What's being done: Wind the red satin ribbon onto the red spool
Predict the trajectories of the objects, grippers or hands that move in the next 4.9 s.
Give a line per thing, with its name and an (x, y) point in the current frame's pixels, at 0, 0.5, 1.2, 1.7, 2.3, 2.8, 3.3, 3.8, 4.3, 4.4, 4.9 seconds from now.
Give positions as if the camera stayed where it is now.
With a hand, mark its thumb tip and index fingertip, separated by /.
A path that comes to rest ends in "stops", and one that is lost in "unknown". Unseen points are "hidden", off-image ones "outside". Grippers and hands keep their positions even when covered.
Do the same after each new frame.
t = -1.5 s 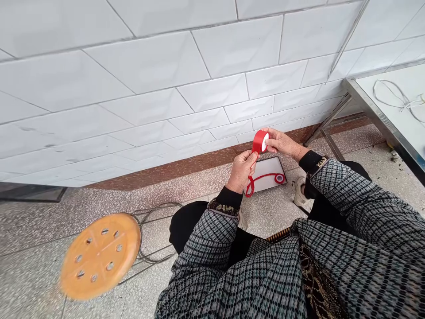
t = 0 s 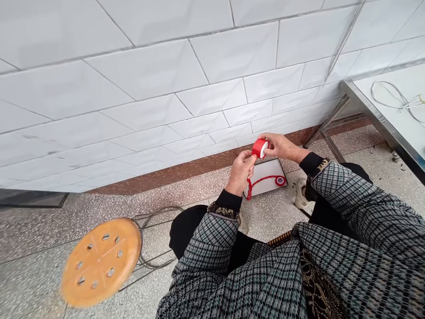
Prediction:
spool of red satin ribbon: (260, 147) (262, 140) (261, 142) (260, 146) (257, 150) (259, 152) (265, 138) (263, 140) (261, 145) stops
left hand: (259, 154)/(253, 154) (261, 155)/(255, 161) (261, 155)/(255, 163) (260, 154)/(253, 156) (261, 155)/(255, 151) (261, 159)/(256, 154) (261, 156)/(258, 162) (256, 154)/(254, 161) (261, 154)/(256, 153) (263, 155)/(256, 149) (262, 156)/(258, 145)
right hand: (265, 152)/(258, 142) (263, 145)/(261, 140) (260, 147)/(261, 144) (256, 150)/(261, 150) (255, 152)/(256, 153) (261, 156)/(255, 146) (265, 140)/(261, 135) (261, 143)/(264, 142) (258, 146)/(264, 147) stops

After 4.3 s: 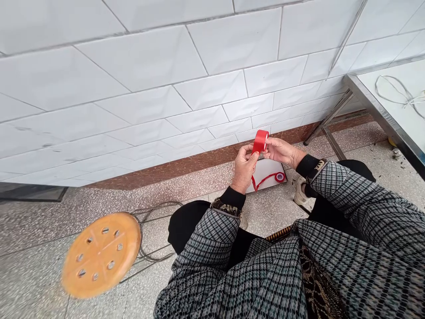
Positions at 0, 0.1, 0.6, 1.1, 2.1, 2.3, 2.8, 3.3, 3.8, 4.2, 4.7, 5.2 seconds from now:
spool of red satin ribbon: (261, 141) (260, 142) (261, 141) (259, 144) (263, 151) (266, 145) (270, 138) (270, 136) (274, 142) (272, 143) (277, 142) (273, 147)
left hand: (261, 150)/(256, 149) (263, 150)/(256, 144) (262, 152)/(258, 141) (259, 150)/(256, 145) (264, 157)/(260, 151) (262, 155)/(257, 157) (264, 157)/(261, 164) (268, 160)/(270, 166) (261, 166)/(262, 172) (269, 166)/(268, 172) (270, 167)/(270, 172) (272, 162)/(271, 169)
right hand: (258, 141)/(264, 142) (257, 143)/(262, 143) (258, 140)/(264, 142) (256, 146)/(256, 149) (264, 155)/(258, 150) (269, 149)/(263, 142) (270, 142)/(267, 134) (269, 142)/(267, 133) (274, 145)/(270, 136) (269, 147)/(267, 138) (274, 147)/(272, 138) (271, 149)/(266, 144)

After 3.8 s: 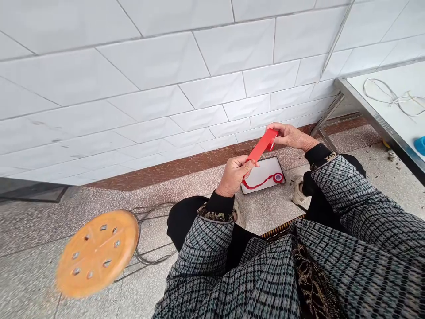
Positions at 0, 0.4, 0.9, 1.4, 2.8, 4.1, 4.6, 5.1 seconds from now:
spool of red satin ribbon: (270, 138) (269, 139) (273, 138) (270, 143) (264, 145) (267, 147) (269, 158) (274, 159)
left hand: (257, 160)/(259, 168) (265, 161)/(265, 168) (266, 161)/(267, 168) (268, 156)/(267, 165) (262, 154)/(259, 148) (251, 152)/(248, 152) (239, 153)/(238, 153) (248, 167)/(243, 169)
right hand: (270, 142)/(267, 134) (265, 143)/(264, 136) (270, 143)/(268, 135) (268, 145)/(262, 141) (261, 148)/(259, 146) (270, 150)/(265, 145) (273, 161)/(266, 156) (276, 160)/(271, 155)

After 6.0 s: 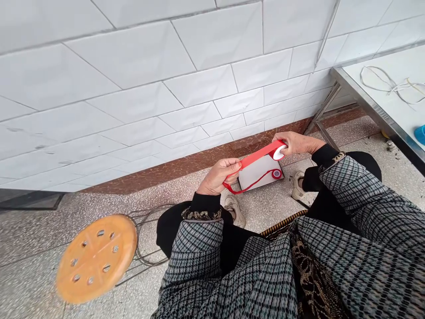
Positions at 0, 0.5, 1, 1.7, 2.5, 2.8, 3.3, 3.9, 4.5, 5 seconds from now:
spool of red satin ribbon: (279, 150) (280, 141) (275, 135) (275, 133) (261, 139) (259, 136) (252, 142) (261, 136) (257, 139) (256, 140)
left hand: (244, 164)/(238, 170) (256, 167)/(255, 170) (270, 160)/(268, 165) (261, 156)/(259, 161) (269, 146)/(263, 143) (262, 144)/(255, 139) (255, 150)/(250, 145) (256, 149)/(252, 153) (257, 149)/(253, 158) (254, 147)/(251, 157)
right hand: (283, 152)/(275, 148) (281, 146)/(275, 138) (277, 138)/(271, 131) (276, 135)/(270, 129) (262, 139)/(261, 137) (259, 137)/(257, 135) (252, 144)/(244, 130) (264, 140)/(257, 131) (254, 143)/(256, 140) (254, 144)/(254, 142)

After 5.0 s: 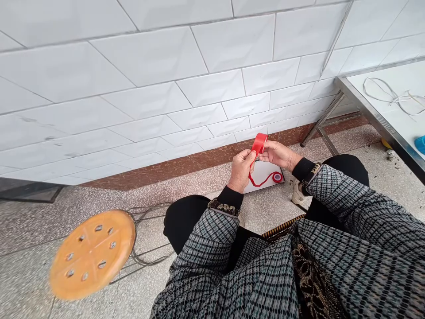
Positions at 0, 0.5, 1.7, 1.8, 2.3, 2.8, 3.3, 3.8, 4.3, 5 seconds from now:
left hand: (259, 149)/(255, 159) (259, 149)/(255, 144) (257, 150)/(253, 154) (258, 150)/(254, 156) (259, 151)/(255, 159) (260, 152)/(254, 160) (260, 152)/(257, 143) (258, 154)/(255, 147) (257, 154)/(254, 151) (251, 155)/(246, 158)
right hand: (258, 147)/(258, 145) (257, 147)/(257, 147) (264, 144)/(258, 135) (264, 144)/(259, 134) (262, 144)/(259, 139) (261, 145)/(259, 141) (257, 146)/(258, 146) (256, 149)/(253, 144) (264, 153)/(257, 146) (265, 143)/(259, 133)

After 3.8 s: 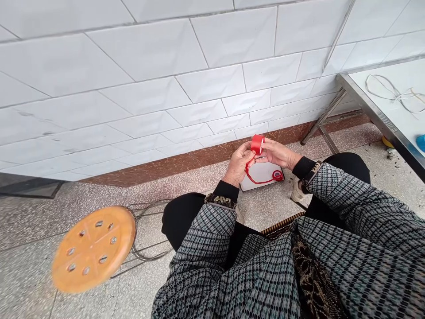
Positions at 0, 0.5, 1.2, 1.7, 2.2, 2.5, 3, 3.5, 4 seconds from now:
spool of red satin ribbon: (257, 144) (262, 146) (265, 136) (266, 132) (269, 133) (271, 133) (275, 136) (275, 132) (274, 132)
left hand: (258, 151)/(255, 144) (257, 151)/(254, 148) (251, 152)/(246, 156) (252, 151)/(249, 152) (243, 149)/(244, 154) (249, 155)/(246, 160) (249, 160)/(244, 166) (260, 159)/(258, 167) (255, 153)/(256, 163)
right hand: (256, 147)/(253, 142) (264, 151)/(257, 143) (265, 140)/(259, 131) (265, 136)/(259, 126) (271, 137)/(263, 127) (275, 135)/(266, 129) (278, 140)/(271, 135) (272, 138)/(270, 129) (271, 136)/(271, 128)

